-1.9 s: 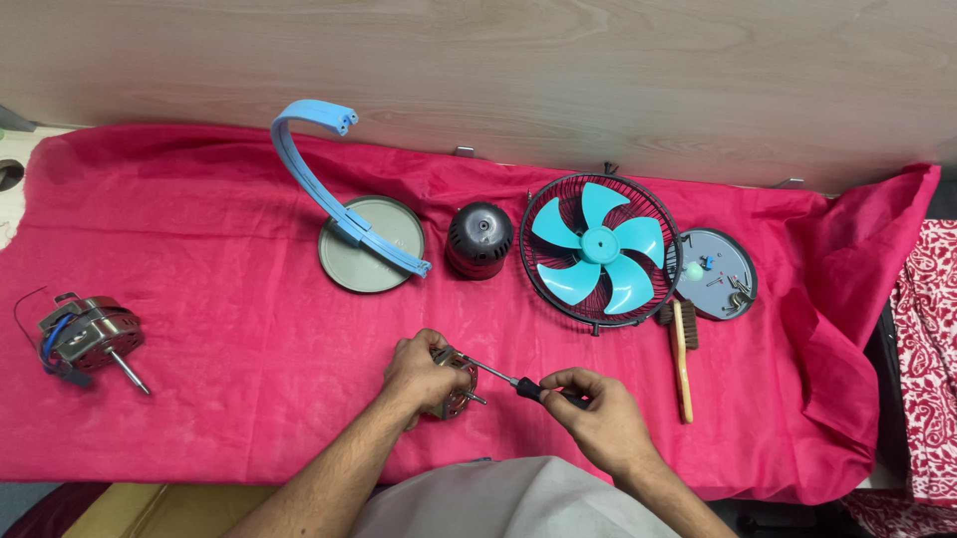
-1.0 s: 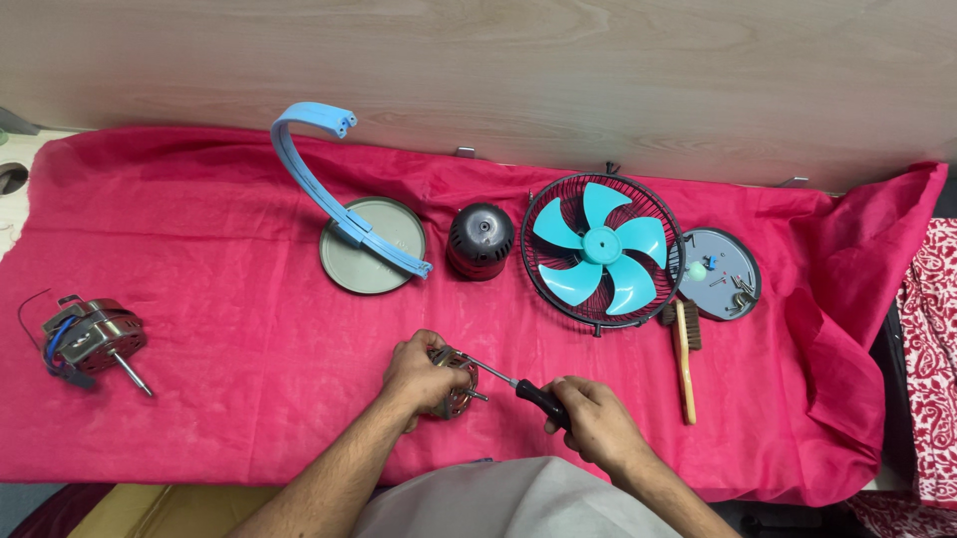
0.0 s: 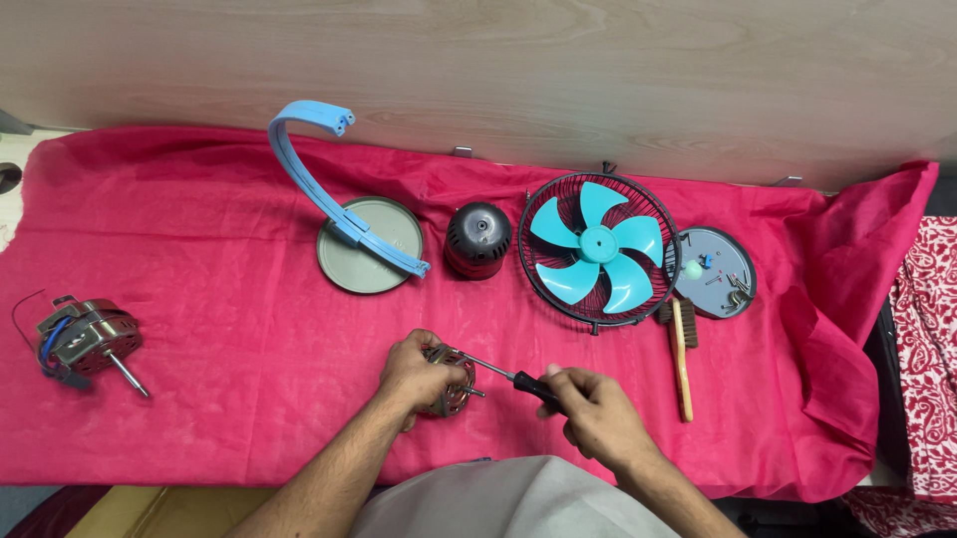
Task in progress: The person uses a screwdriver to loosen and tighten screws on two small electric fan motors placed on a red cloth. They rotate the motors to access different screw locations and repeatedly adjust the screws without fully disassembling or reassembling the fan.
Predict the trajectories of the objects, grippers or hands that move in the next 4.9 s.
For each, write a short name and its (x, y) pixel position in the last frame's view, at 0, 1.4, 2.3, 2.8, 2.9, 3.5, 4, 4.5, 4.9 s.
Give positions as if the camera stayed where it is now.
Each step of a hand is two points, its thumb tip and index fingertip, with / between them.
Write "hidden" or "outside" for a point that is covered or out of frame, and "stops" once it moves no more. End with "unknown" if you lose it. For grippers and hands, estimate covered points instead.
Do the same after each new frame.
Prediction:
small metal motor without wires: (449, 381) (447, 382) (447, 383) (446, 383) (447, 385) (447, 379) (444, 376) (440, 372) (434, 363)
left hand: (461, 377)/(446, 350) (461, 378)/(447, 349) (459, 380)/(445, 347) (460, 381)/(446, 349) (461, 384)/(444, 349) (462, 379)/(442, 346) (458, 377)/(437, 338) (454, 370)/(431, 340) (446, 351)/(426, 328)
right hand: (552, 375)/(545, 401) (552, 386)/(543, 410) (544, 394)/(537, 416) (535, 410)/(533, 393) (533, 405)/(539, 390) (550, 395)/(532, 410) (540, 409)/(524, 406) (535, 400)/(519, 403) (548, 393)/(539, 388)

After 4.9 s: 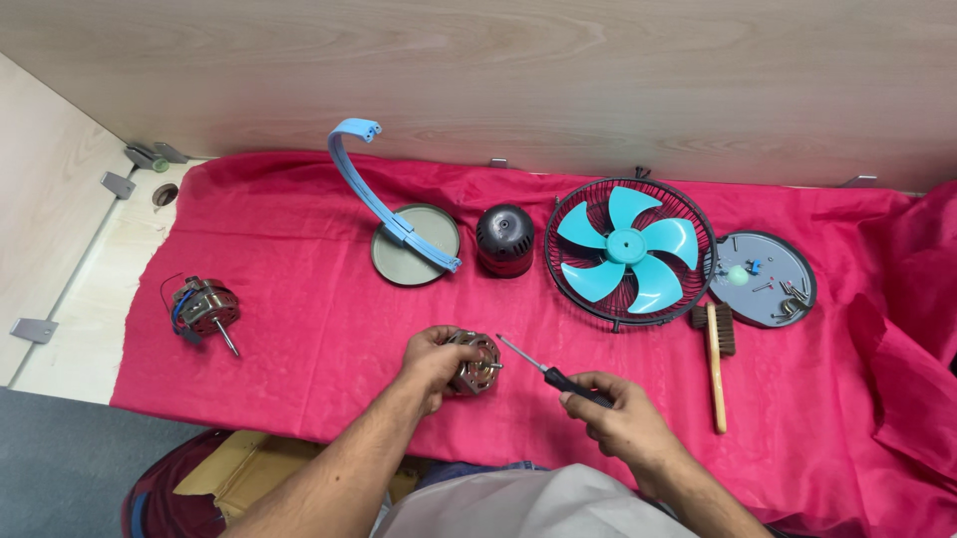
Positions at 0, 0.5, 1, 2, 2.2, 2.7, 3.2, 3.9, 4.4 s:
black-handled screwdriver: (550, 375) (557, 301) (547, 310) (548, 350) (554, 345) (546, 331) (536, 358) (545, 390) (548, 389)
small metal motor without wires: (473, 365) (451, 263) (448, 278) (465, 328) (465, 331) (458, 340) (457, 360) (473, 374) (474, 374)
left hand: (482, 354)/(470, 334) (469, 275)/(446, 229) (467, 291)/(446, 243) (480, 335)/(457, 297) (480, 341)/(456, 301) (471, 347)/(449, 308) (471, 366)/(448, 331) (483, 383)/(468, 348) (482, 384)/(471, 348)
right hand: (567, 400)/(564, 397) (596, 327)/(574, 313) (582, 335)/(561, 321) (576, 356)/(566, 355) (566, 364)/(574, 346) (586, 324)/(587, 319) (567, 368)/(566, 358) (561, 424)/(563, 395) (572, 417)/(566, 383)

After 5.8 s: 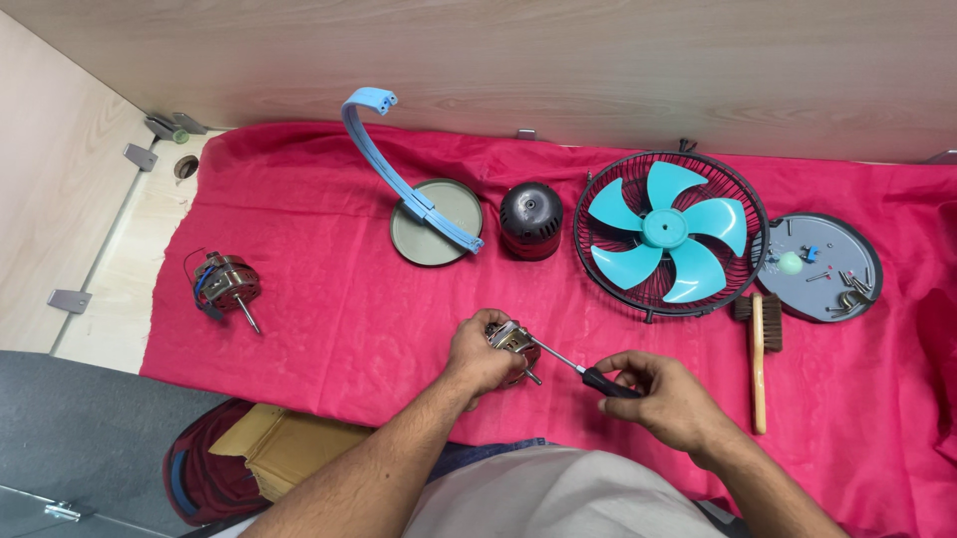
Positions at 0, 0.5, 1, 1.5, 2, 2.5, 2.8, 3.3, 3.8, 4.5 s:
black-handled screwdriver: (589, 375) (589, 361) (590, 345) (584, 348) (584, 354) (595, 332) (632, 334) (556, 332) (550, 345) (556, 357)
small metal motor without wires: (511, 351) (513, 351) (513, 350) (513, 353) (515, 355) (514, 350) (520, 358) (536, 368) (541, 383) (550, 397)
left hand: (522, 365)/(511, 325) (522, 365)/(512, 326) (520, 363)/(509, 323) (522, 367)/(510, 327) (525, 368)/(512, 327) (527, 360)/(508, 323) (530, 364)/(510, 324) (548, 387)/(526, 342) (552, 397)/(531, 349) (541, 370)/(540, 358)
right hand: (600, 406)/(594, 375) (610, 364)/(610, 356) (622, 351)/(622, 346) (615, 369)/(623, 347) (596, 382)/(586, 351) (643, 341)/(622, 330) (632, 368)/(626, 356) (545, 356)/(556, 355) (553, 367)/(568, 364) (558, 379)/(572, 374)

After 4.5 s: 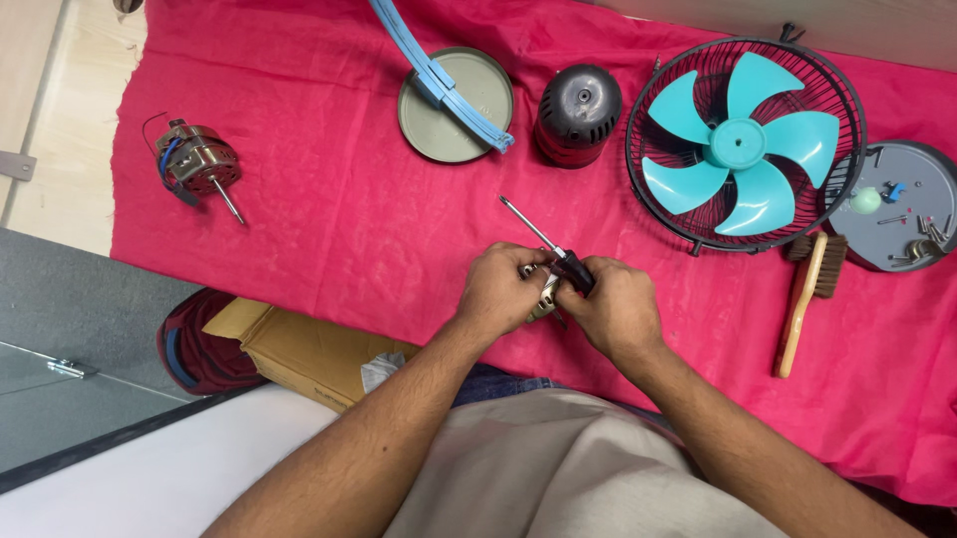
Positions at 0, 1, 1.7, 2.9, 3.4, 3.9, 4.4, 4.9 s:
black-handled screwdriver: (564, 260) (573, 255) (573, 257) (587, 272) (655, 255) (833, 374) (891, 369) (830, 322)
small metal motor without wires: (543, 290) (537, 293) (538, 294) (541, 291) (525, 284) stops
small metal screw: hidden hidden hidden hidden (618, 266) (693, 277) hidden hidden
left hand: (544, 272)/(543, 256) (544, 261)/(542, 253) (543, 261)/(543, 255) (540, 240)/(530, 239) (605, 245)/(612, 253) (693, 271)/(703, 272) (865, 182)/(860, 195) (561, 246)/(554, 228)
right hand: (563, 286)/(579, 280) (566, 279)/(574, 268) (567, 281)/(576, 273) (584, 297)/(595, 298) (615, 278)/(620, 277) (779, 372)/(775, 375) (839, 372)/(829, 370) (786, 336)/(783, 338)

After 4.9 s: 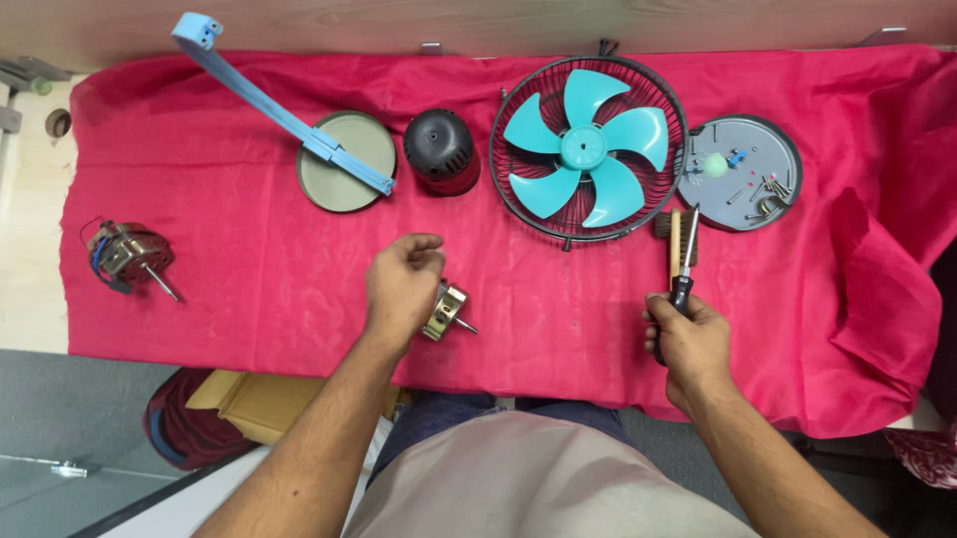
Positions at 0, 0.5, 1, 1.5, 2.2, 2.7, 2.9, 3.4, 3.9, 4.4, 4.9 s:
black-handled screwdriver: (682, 281) (552, 290) (497, 293) (444, 256) (447, 245) (450, 249) (473, 260) (464, 299) (427, 297) (385, 286) (330, 255)
small metal motor without wires: (441, 311) (439, 287) (421, 265) (399, 259) (408, 255) (393, 281) (384, 283) (377, 264) (281, 236) (245, 198) (243, 221)
left hand: (440, 256)/(437, 242) (449, 309)/(411, 265) (391, 268)/(408, 262) (352, 271)/(394, 267) (400, 290)/(404, 266) (396, 277)/(391, 251) (385, 272)/(388, 263) (370, 256)/(395, 253) (317, 235)/(286, 243) (293, 195)/(257, 206) (181, 247)/(184, 252)
right hand: (651, 300)/(650, 303) (532, 316)/(534, 323) (471, 320)/(478, 318) (426, 272)/(427, 277) (443, 256)/(441, 272) (441, 270)/(444, 273) (463, 292)/(467, 279) (468, 315)/(462, 313) (428, 319)/(430, 305) (389, 305)/(393, 288) (335, 271)/(341, 257)

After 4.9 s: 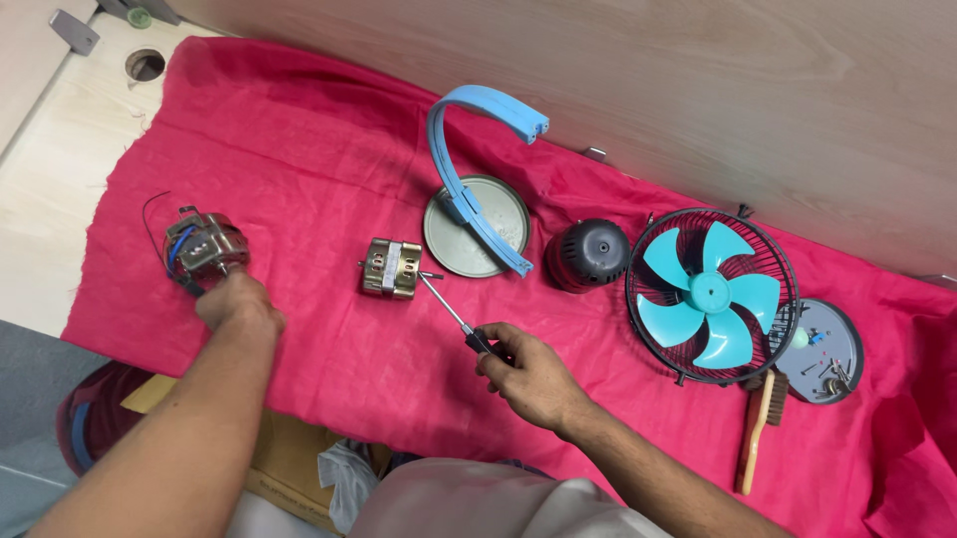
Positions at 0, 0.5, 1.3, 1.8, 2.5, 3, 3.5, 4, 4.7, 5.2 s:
black-handled screwdriver: (473, 336) (508, 324) (703, 368) (756, 376) (798, 378) (817, 395) (796, 402) (727, 395) (659, 386) (619, 385)
metal motor with blue wires: (206, 250) (327, 254) (677, 395) (726, 406) (747, 414) (769, 426) (748, 429) (707, 423) (622, 412) (483, 363)
left hand: (235, 264)/(232, 268) (335, 296)/(349, 289) (609, 383)/(597, 380) (617, 397)/(609, 385) (613, 403)/(617, 395) (619, 398)/(632, 387) (609, 410)/(617, 397) (632, 421)/(609, 375) (599, 401)/(580, 383) (482, 374)/(458, 336)
right hand: (484, 359)/(476, 339) (489, 342)/(493, 353) (688, 364)/(668, 368) (711, 384)/(707, 375) (716, 426)/(743, 363) (722, 468)/(769, 376) (706, 467)/(772, 388) (688, 404)/(689, 390) (629, 405)/(626, 392) (592, 399)/(592, 391)

